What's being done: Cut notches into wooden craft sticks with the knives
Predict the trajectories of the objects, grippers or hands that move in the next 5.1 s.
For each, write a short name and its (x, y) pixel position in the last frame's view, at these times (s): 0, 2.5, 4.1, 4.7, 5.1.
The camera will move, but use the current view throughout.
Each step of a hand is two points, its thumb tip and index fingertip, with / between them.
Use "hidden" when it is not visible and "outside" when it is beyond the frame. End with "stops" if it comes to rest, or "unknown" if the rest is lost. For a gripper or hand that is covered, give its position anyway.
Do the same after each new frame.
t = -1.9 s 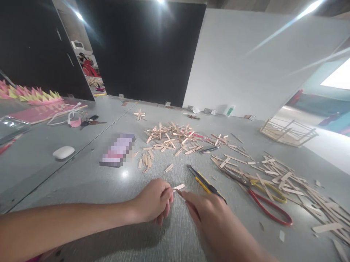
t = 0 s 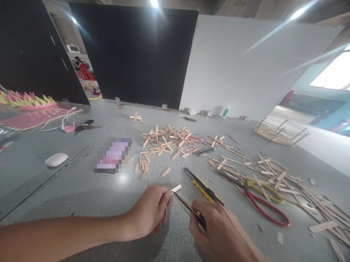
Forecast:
wooden craft stick: (172, 191) (171, 185) (190, 219) (190, 216) (182, 196)
slim metal craft knife: (191, 210) (187, 199) hidden (193, 211) (196, 200)
left hand: (173, 194)/(168, 208) (171, 187)/(170, 201) (191, 231)/(194, 243) (183, 221)/(191, 244) (174, 197)/(177, 205)
right hand: (196, 213)/(193, 218) (188, 198)/(180, 197) unknown

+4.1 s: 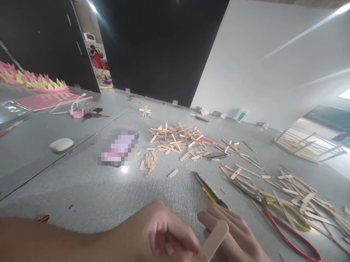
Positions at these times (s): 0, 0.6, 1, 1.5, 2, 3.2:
wooden craft stick: (210, 247) (209, 242) (198, 212) (191, 204) (185, 203) (183, 210)
slim metal craft knife: hidden (209, 231) (211, 216) (203, 213) (200, 213) (198, 213)
left hand: outside (203, 251)/outside (188, 212)/(191, 222) (184, 204)/(183, 215) (182, 205)/(176, 216) (173, 206)/(187, 217)

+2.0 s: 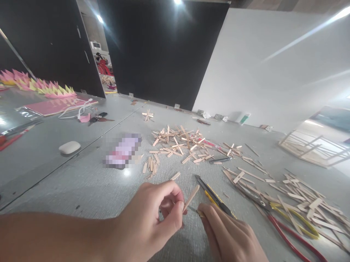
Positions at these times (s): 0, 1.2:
left hand: (184, 207)/(178, 218) (176, 207)/(188, 218)
right hand: (206, 221)/(199, 224) (198, 218)/(202, 235)

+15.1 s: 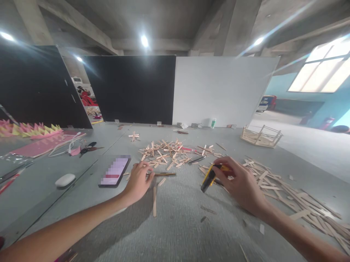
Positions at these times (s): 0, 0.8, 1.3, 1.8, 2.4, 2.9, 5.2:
wooden craft stick: (155, 201) (175, 207) (177, 209) (174, 208) (178, 202) hidden hidden
yellow and black utility knife: (211, 177) (222, 186) (217, 186) (218, 182) (217, 183) (217, 184) (211, 166)
left hand: (157, 173)/(156, 167) (168, 212)/(181, 202) (170, 212)/(168, 214) (168, 201)/(162, 212) (153, 200)/(189, 200) (168, 209)/(184, 200) (171, 213)/(181, 203)
right hand: (213, 167)/(214, 165) (205, 187)/(208, 189) (197, 182)/(195, 190) (201, 179)/(197, 187) (200, 180)/(196, 187) (199, 180)/(196, 188) (203, 161)/(208, 160)

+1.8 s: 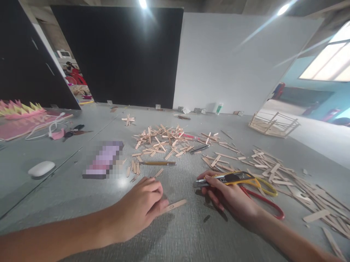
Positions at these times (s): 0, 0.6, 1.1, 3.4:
wooden craft stick: (172, 207) (177, 203) hidden hidden
yellow and black utility knife: (227, 179) (226, 180) (227, 182) (221, 160)
left hand: (165, 200)/(157, 213) (147, 198)/(192, 203) (164, 212)/(186, 201) (169, 216)/(181, 202)
right hand: (206, 174)/(199, 181) (205, 175)/(199, 182) (204, 176)/(198, 183) (211, 153)/(217, 152)

